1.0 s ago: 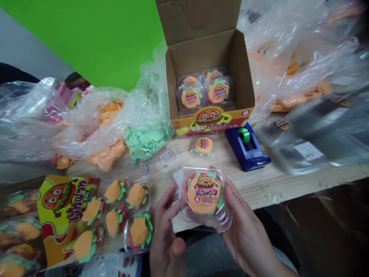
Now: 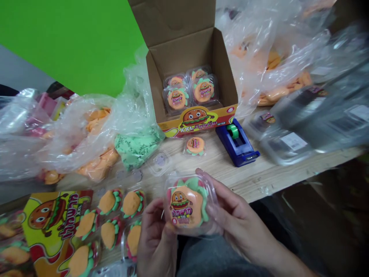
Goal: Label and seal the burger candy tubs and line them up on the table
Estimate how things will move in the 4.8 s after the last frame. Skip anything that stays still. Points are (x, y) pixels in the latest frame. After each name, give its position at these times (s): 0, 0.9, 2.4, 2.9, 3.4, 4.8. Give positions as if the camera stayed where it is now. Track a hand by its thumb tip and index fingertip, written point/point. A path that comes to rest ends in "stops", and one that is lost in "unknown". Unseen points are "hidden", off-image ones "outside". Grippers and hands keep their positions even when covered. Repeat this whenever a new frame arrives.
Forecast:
clear plastic tub with burger label: (191, 204) (195, 207) (188, 223) (183, 238) (188, 243) outside
burger-shaped candy: (189, 204) (195, 207) (188, 221) (183, 236) (188, 241) outside
left hand: (169, 218)/(162, 200) (183, 225)/(162, 207) (164, 234)/(158, 212) (154, 229)/(152, 219) (162, 233)/(172, 227) (215, 253)/(217, 260)
right hand: (208, 205)/(200, 174) (215, 187)/(200, 175) (211, 209)/(199, 185) (206, 220)/(193, 205) (212, 224)/(200, 223) (228, 270)/(224, 268)

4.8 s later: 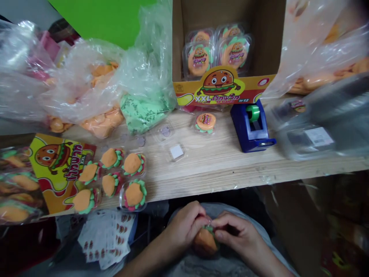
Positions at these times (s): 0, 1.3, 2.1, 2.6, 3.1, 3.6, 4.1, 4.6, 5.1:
clear plastic tub with burger label: (206, 239) (210, 239) (219, 244) (220, 245) (213, 231) (211, 233) (208, 232) (218, 254) (208, 229)
burger-shaped candy: (206, 239) (210, 238) (219, 243) (219, 244) (213, 229) (210, 232) (208, 231) (218, 255) (208, 227)
left hand: (204, 218)/(204, 224) (197, 222)/(197, 225) (208, 229)/(205, 234) (211, 229)/(208, 234) (207, 214)/(207, 219) (202, 220)/(206, 223) (201, 214)/(207, 220) (225, 243)/(228, 252) (195, 208)/(198, 209)
right hand: (213, 233)/(210, 231) (223, 227)/(217, 226) (231, 231)/(226, 235) (227, 230)/(224, 240) (232, 231)/(228, 230) (227, 241)/(221, 225) (225, 232)/(221, 232) (231, 264)/(222, 250) (226, 233)/(221, 222)

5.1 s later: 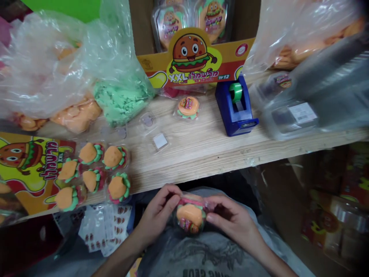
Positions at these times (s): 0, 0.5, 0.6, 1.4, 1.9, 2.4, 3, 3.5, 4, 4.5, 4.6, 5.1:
clear plastic tub with burger label: (190, 215) (194, 221) (193, 223) (203, 207) (203, 198) (192, 204) (192, 208) (193, 209) (191, 210) (193, 208) (193, 209) (192, 186)
burger-shaped candy: (190, 213) (193, 221) (193, 223) (203, 205) (202, 196) (192, 204) (192, 208) (193, 209) (190, 210) (193, 208) (193, 209) (191, 186)
left hand: (178, 196)/(181, 197) (192, 219)/(192, 222) (193, 224)/(192, 226) (194, 232)/(189, 206) (170, 199)/(175, 188) (179, 192)/(184, 188) (176, 206)/(179, 196) (177, 206)/(191, 192) (178, 204)/(183, 205) (184, 200)/(188, 199) (183, 200)/(187, 195) (182, 201)/(176, 183)
right hand: (207, 218)/(204, 207) (199, 225)/(196, 216) (198, 227)/(193, 220) (214, 240)/(215, 188) (211, 231)/(221, 181) (193, 222)/(199, 188) (204, 199)/(198, 192) (201, 204)/(195, 195) (199, 205)/(192, 198) (205, 201)/(198, 198) (206, 200)/(199, 198) (211, 189)/(209, 186)

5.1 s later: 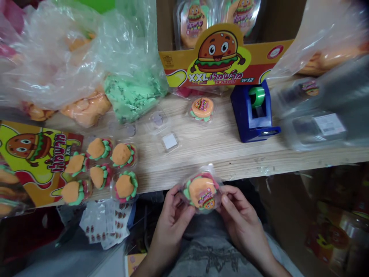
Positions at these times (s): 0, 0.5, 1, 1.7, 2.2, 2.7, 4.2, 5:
clear plastic tub with burger label: (202, 192) (207, 199) (215, 209) (202, 220) (199, 214) (196, 213) (205, 240) (209, 234)
burger-shaped candy: (202, 192) (206, 199) (214, 206) (202, 219) (198, 213) (196, 212) (205, 240) (209, 234)
left hand: (192, 207)/(184, 187) (184, 204)/(187, 191) (185, 215)/(188, 210) (181, 214)/(187, 210) (176, 207)/(181, 199) (175, 205)/(178, 199) (185, 232)/(187, 232) (191, 216)/(192, 211)
right hand: (224, 197)/(221, 193) (214, 219)/(222, 183) (215, 227)/(225, 195) (218, 237)/(215, 209) (218, 230)/(213, 207) (216, 224)/(212, 209) (228, 249)/(221, 240) (226, 223)/(216, 217)

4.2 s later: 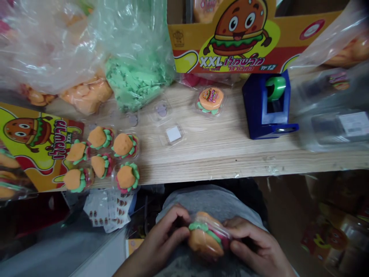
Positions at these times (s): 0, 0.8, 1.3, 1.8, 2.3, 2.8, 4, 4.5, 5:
clear plastic tub with burger label: (208, 236) (212, 231) (220, 247) (223, 247) (225, 250) (226, 229) (210, 206) (203, 202) (221, 187)
burger-shaped candy: (207, 236) (212, 231) (219, 249) (221, 248) (224, 251) (225, 228) (210, 207) (203, 202) (220, 186)
left hand: (187, 227)/(189, 226) (194, 212)/(195, 207) (208, 234)/(207, 239) (212, 243)/(206, 237) (216, 238)/(212, 238) (206, 201)/(205, 208) (197, 188)/(201, 193) (201, 192)/(201, 198) (230, 215)/(233, 177)
right hand: (230, 246)/(224, 238) (230, 221)/(220, 215) (215, 240)/(211, 237) (217, 241)/(213, 239) (216, 230)/(220, 240) (222, 199)/(218, 206) unknown

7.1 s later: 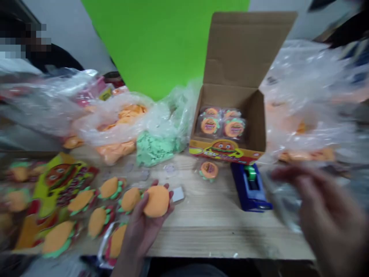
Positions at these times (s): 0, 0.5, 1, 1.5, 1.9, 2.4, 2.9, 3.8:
burger-shaped candy: (156, 201) (180, 215) (213, 222) (183, 217) (182, 211) (183, 213) (183, 215) (182, 217)
left hand: (151, 196)/(154, 183) (190, 237)/(178, 194) (187, 215)/(179, 189) (175, 223)/(175, 209) (176, 217)/(178, 205) (181, 221)/(178, 205) (182, 219)/(177, 204) (185, 242)/(175, 213)
right hand: (255, 191)/(247, 182) (193, 202)/(174, 203) (216, 225)/(209, 213) (185, 221)/(187, 208) (185, 214)/(185, 201) (190, 223)/(185, 200) (190, 227)/(185, 208) (194, 237)/(190, 219)

